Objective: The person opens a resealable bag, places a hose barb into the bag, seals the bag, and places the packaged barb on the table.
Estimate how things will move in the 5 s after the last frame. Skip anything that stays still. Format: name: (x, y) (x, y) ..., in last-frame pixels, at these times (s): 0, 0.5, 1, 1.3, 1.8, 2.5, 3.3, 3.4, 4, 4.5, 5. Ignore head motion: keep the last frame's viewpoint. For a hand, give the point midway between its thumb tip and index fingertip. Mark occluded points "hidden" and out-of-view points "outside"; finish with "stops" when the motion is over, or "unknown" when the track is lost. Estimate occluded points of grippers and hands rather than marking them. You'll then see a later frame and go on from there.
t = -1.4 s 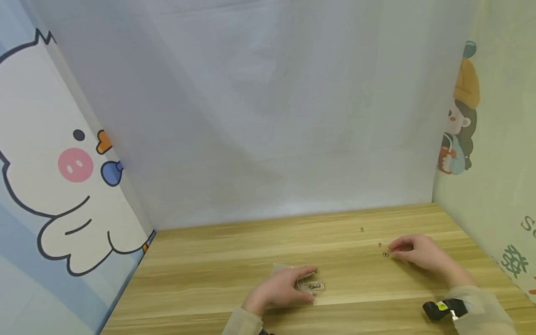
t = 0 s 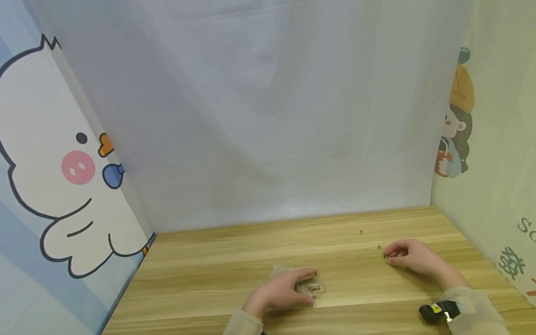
right hand: (376, 253) (376, 255) (376, 254) (376, 255) (376, 256) (377, 254) (369, 259) (366, 261) (349, 271) (338, 275) (333, 279)

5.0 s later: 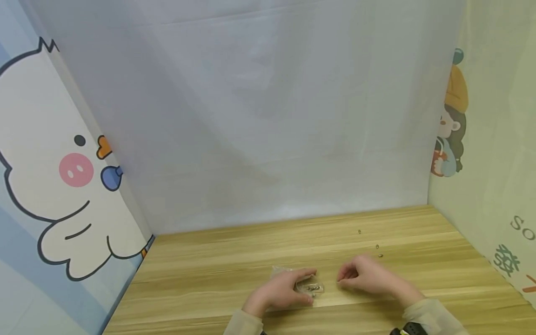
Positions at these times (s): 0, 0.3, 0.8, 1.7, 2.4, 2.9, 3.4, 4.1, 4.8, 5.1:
right hand: (331, 278) (324, 280) (310, 280) (311, 278) (315, 276) (332, 271) (345, 264) (370, 250) stops

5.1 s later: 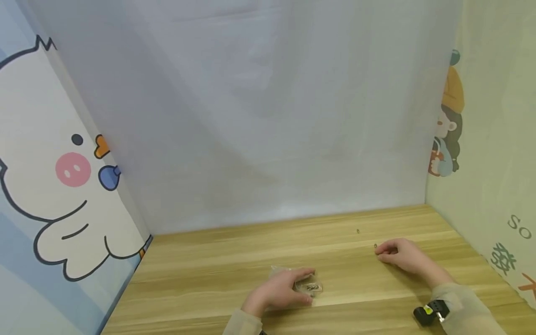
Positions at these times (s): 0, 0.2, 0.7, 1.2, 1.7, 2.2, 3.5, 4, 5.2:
small metal fitting: (378, 255) (377, 255) (378, 255) (378, 255) (377, 256) (377, 255) (363, 264) (342, 274) (314, 283)
right hand: (367, 249) (368, 250) (368, 250) (368, 251) (368, 251) (367, 251) (354, 258) (334, 269) (308, 278)

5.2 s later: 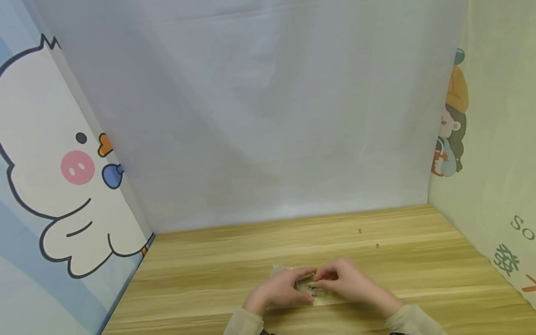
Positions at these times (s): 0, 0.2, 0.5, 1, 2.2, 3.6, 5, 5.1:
right hand: (309, 277) (309, 277) (310, 277) (312, 276) (332, 267) (369, 244) stops

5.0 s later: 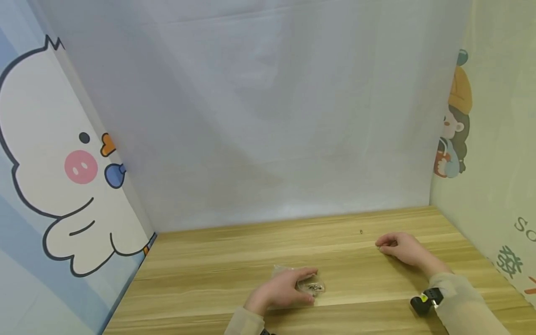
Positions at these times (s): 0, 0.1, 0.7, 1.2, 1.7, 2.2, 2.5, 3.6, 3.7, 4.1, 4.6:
small metal fitting: (378, 247) (378, 247) (377, 247) (377, 247) (377, 248) (375, 253) (366, 258) (345, 273) (345, 275) (341, 278) (337, 282)
right hand: (368, 242) (368, 242) (369, 243) (369, 243) (369, 243) (365, 249) (358, 254) (338, 269) (337, 270) (334, 273) (330, 277)

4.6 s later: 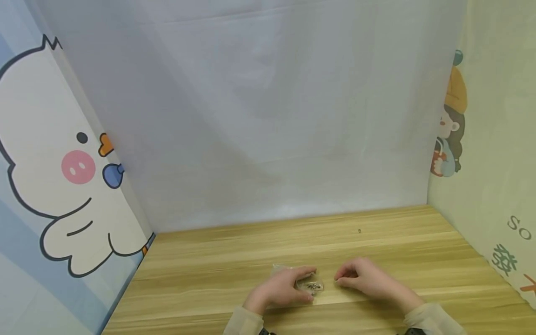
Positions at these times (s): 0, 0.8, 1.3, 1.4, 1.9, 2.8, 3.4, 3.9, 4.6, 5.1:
small metal fitting: (335, 281) (320, 284) (314, 283) (314, 283) hidden hidden hidden hidden hidden hidden
right hand: (328, 275) (315, 278) (309, 278) (308, 277) (309, 276) (347, 246) (351, 231) stops

